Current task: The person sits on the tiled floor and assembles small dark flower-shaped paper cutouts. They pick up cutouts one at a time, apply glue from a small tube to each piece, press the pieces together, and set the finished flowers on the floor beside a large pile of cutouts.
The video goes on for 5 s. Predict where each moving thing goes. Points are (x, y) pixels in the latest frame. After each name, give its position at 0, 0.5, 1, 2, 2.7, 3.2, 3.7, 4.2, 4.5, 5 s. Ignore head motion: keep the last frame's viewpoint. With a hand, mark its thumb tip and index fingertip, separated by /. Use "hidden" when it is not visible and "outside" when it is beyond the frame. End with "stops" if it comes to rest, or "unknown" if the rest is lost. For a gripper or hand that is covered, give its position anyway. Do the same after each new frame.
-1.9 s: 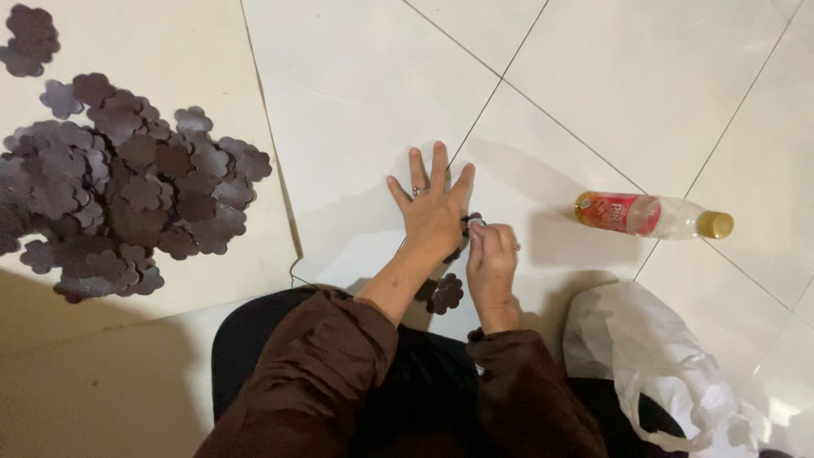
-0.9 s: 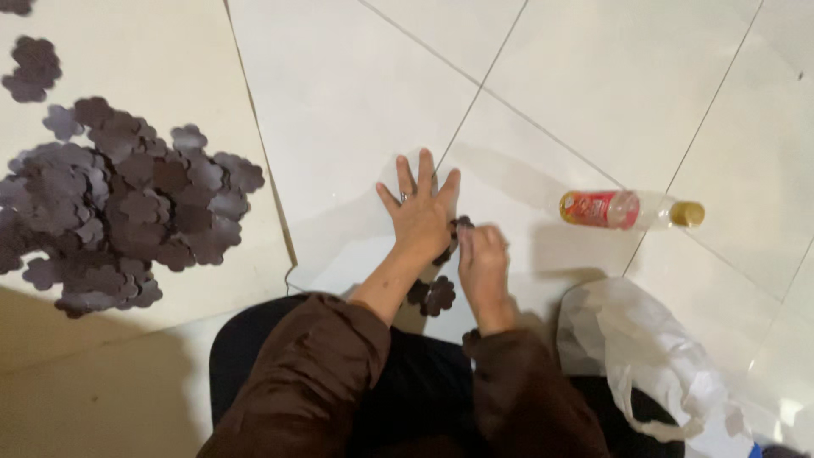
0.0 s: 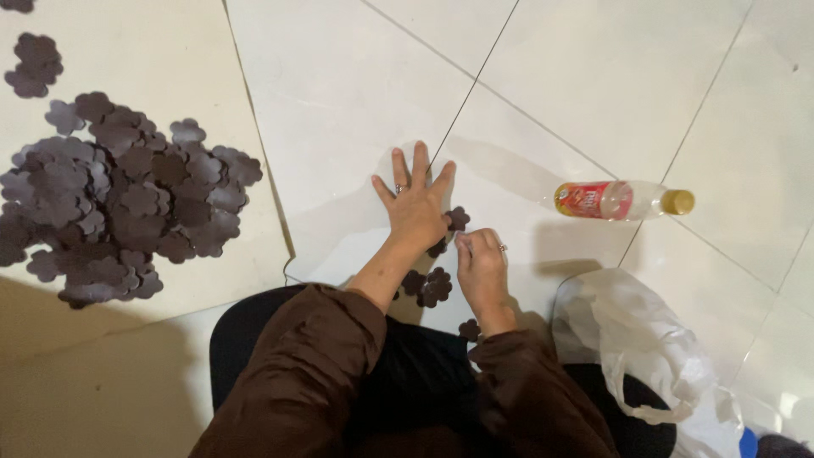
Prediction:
small grey cloth wad: (459, 237) (460, 248) (559, 257) (554, 252) (552, 253) (549, 248) (528, 246) (492, 227) (486, 216) (466, 224)
dark brown flower cutout: (457, 219) (457, 219) (483, 221) hidden (474, 412) (230, 197) hidden hidden hidden hidden
dark brown flower cutout: (435, 246) (435, 246) (435, 246) (435, 246) (435, 246) (435, 246) (435, 246) (443, 226) (446, 217) (457, 224)
left hand: (446, 222)/(451, 165) (445, 219)/(468, 184) (474, 211)/(478, 206) (409, 324)/(427, 318) (459, 346)/(503, 328) (230, 166)/(224, 149) (320, 142)/(309, 112) (422, 224)/(429, 202) (452, 222)/(453, 213) (451, 231)/(455, 227)
right hand: (456, 235)/(461, 236) (454, 244)/(459, 243) (560, 252)/(559, 249) (551, 237)/(557, 235) (549, 237)/(556, 235) (547, 237)/(554, 233) (524, 236)/(531, 232) (489, 219)/(494, 218) (486, 215)/(492, 215) (469, 229)/(473, 226)

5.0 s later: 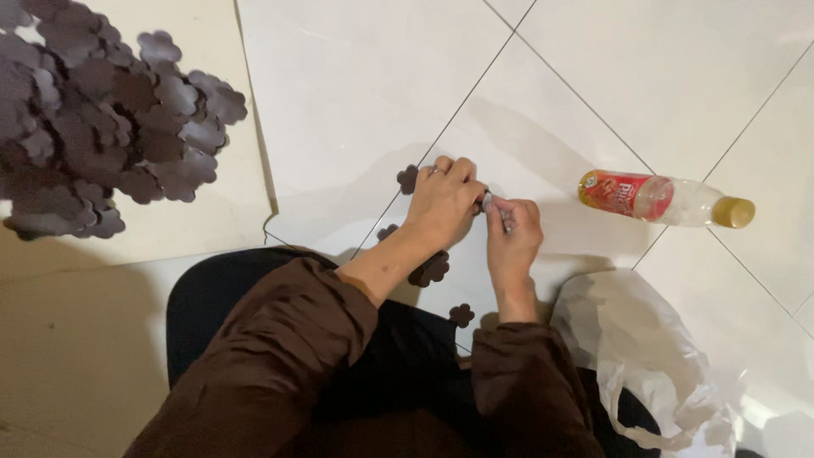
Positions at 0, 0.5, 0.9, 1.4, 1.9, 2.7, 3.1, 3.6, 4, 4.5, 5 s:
small grey cloth wad: (487, 201) (488, 207) (490, 206) (490, 202) (486, 211) (484, 216) (510, 199) (485, 206) (548, 199) (500, 201) (501, 202)
dark brown flower cutout: (481, 201) (480, 204) (479, 205) (480, 206) (477, 207) (480, 204) (480, 204) (479, 204) (482, 251) stops
left hand: (471, 206)/(476, 203) (472, 212)/(477, 204) (470, 211)/(479, 199) (471, 214)/(481, 197) (470, 214)/(480, 197) (470, 213)/(476, 196) (468, 211)/(479, 198) (468, 213)/(480, 196) (447, 210)/(456, 195) (453, 208)/(454, 207) (447, 278)/(466, 261)
right hand: (490, 206)/(495, 204) (490, 208)/(494, 212) (489, 207)/(495, 209) (491, 208)/(494, 208) (489, 211)/(493, 215) (484, 217)/(490, 222) (508, 201)/(512, 204) (487, 209)/(492, 212) (547, 207)/(554, 208) (499, 202)/(506, 206) (502, 204)/(507, 207)

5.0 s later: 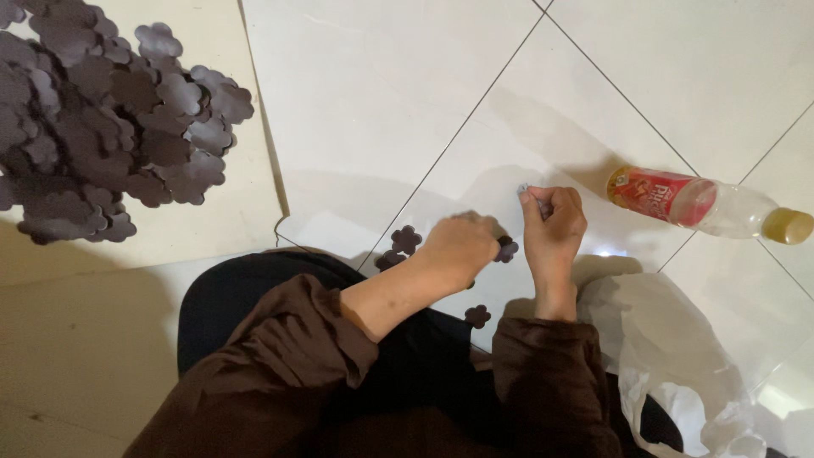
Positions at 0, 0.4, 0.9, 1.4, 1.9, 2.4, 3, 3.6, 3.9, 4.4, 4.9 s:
small grey cloth wad: (524, 191) (523, 189) (523, 190) (514, 186) (515, 189) (507, 193) (511, 177) (522, 172) (526, 168) (518, 174) (515, 174)
dark brown flower cutout: hidden hidden (502, 201) (501, 186) (502, 185) (504, 185) (505, 184) (508, 185) stops
left hand: (465, 270)/(486, 254) (461, 267)/(471, 251) (488, 207)/(487, 201) (477, 226)/(487, 206) (472, 236)/(493, 194) (471, 244)/(496, 194) (480, 267)/(501, 191) (479, 256)/(503, 188) (478, 256)/(504, 191) (483, 254)/(504, 191) (485, 255)/(506, 192)
right hand: (525, 194)/(530, 197) (523, 193)/(528, 195) (524, 192)/(528, 193) (515, 191)/(520, 193) (515, 192)/(519, 197) (510, 191)/(517, 195) (513, 181)/(517, 185) (512, 166)/(516, 170) (513, 162)/(520, 164) (509, 177)/(512, 179) (512, 176)/(514, 176)

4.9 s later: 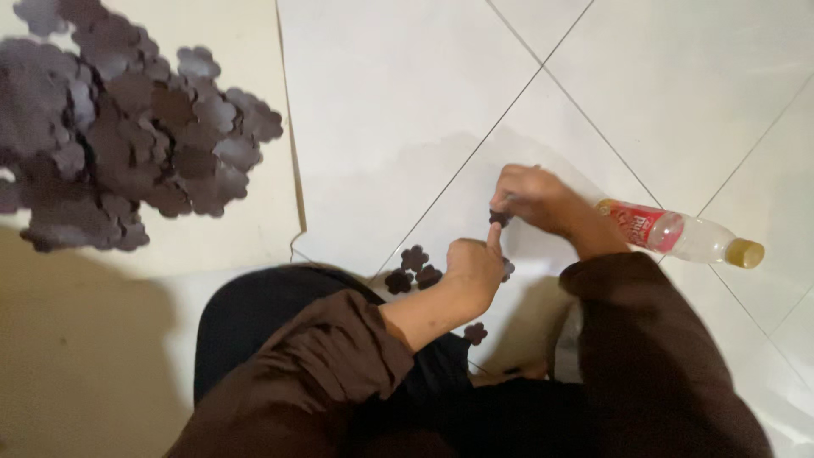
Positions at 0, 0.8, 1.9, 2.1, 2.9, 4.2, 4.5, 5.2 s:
small grey cloth wad: (504, 202) (511, 200) (511, 222) (526, 235) (545, 263) hidden hidden hidden
plastic bottle with red label and gold cap: (674, 234) (674, 234) (674, 234) (674, 234) (674, 234) (625, 230) (633, 230) (633, 231)
left hand: (474, 277)/(494, 219) (472, 276)/(478, 240) (478, 257)/(482, 232) (478, 251)/(485, 225) (470, 257)/(474, 236) (466, 258)/(481, 239) (472, 251)/(487, 233) (466, 257)/(482, 236)
right hand: (501, 205)/(503, 205) (511, 202)/(516, 204) (511, 222)/(513, 226) (521, 235)/(526, 236) (545, 261)/(546, 257) (617, 230)/(615, 218) (621, 237)/(620, 218) (623, 236)/(625, 217)

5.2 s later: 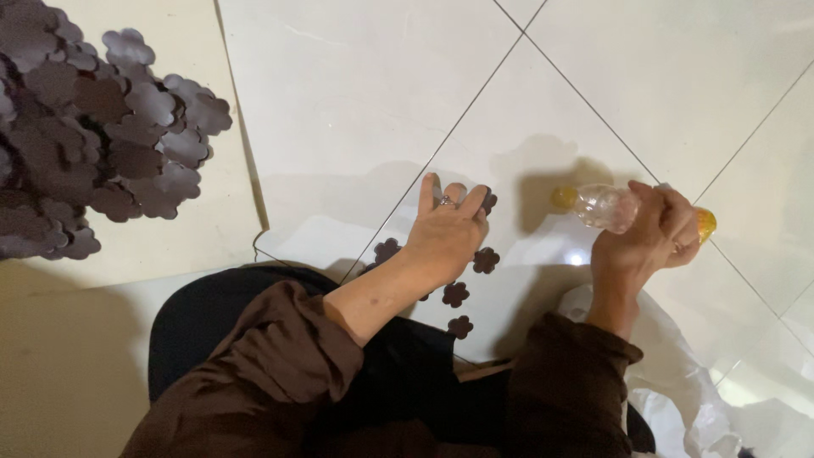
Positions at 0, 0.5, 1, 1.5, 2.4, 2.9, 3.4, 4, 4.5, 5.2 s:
small grey cloth wad: hidden hidden hidden (540, 217) (520, 202) stops
plastic bottle with red label and gold cap: (632, 211) (669, 209) (675, 204) stops
left hand: (456, 243)/(472, 220) (461, 243)/(469, 226) (466, 238)/(466, 232) (511, 224)/(508, 206) (511, 206)/(511, 197) (508, 199)/(508, 193) (508, 207)/(507, 199) (505, 209)/(506, 197) (505, 203)/(510, 194) (509, 206)/(518, 193)
right hand: (626, 215)/(627, 194) (623, 213)/(659, 198) (616, 203)/(646, 195) (549, 229)/(548, 205) (532, 207)/(533, 193) (533, 209)/(531, 198) (523, 214)/(527, 200) (521, 208)/(525, 189) (519, 209)/(521, 188) (529, 218)/(529, 198)

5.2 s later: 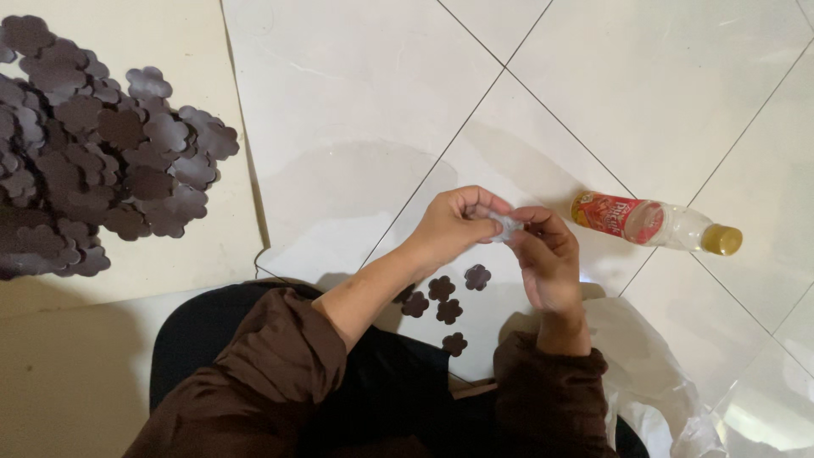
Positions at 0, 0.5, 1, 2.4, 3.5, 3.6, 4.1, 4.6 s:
small grey cloth wad: (505, 226) (502, 218) (508, 217) (500, 219) (479, 237) (482, 232) stops
left hand: (499, 225)/(507, 213) (500, 220)/(502, 211) (497, 220)/(504, 210) (465, 218)/(474, 215) (466, 225)/(468, 225) stops
right hand: (518, 237)/(517, 218) (512, 232)/(518, 224) (509, 233)/(519, 213) (505, 223)/(511, 223) (477, 243)/(484, 243) (485, 237)/(491, 238) (476, 234)/(482, 233) (478, 235)/(486, 235)

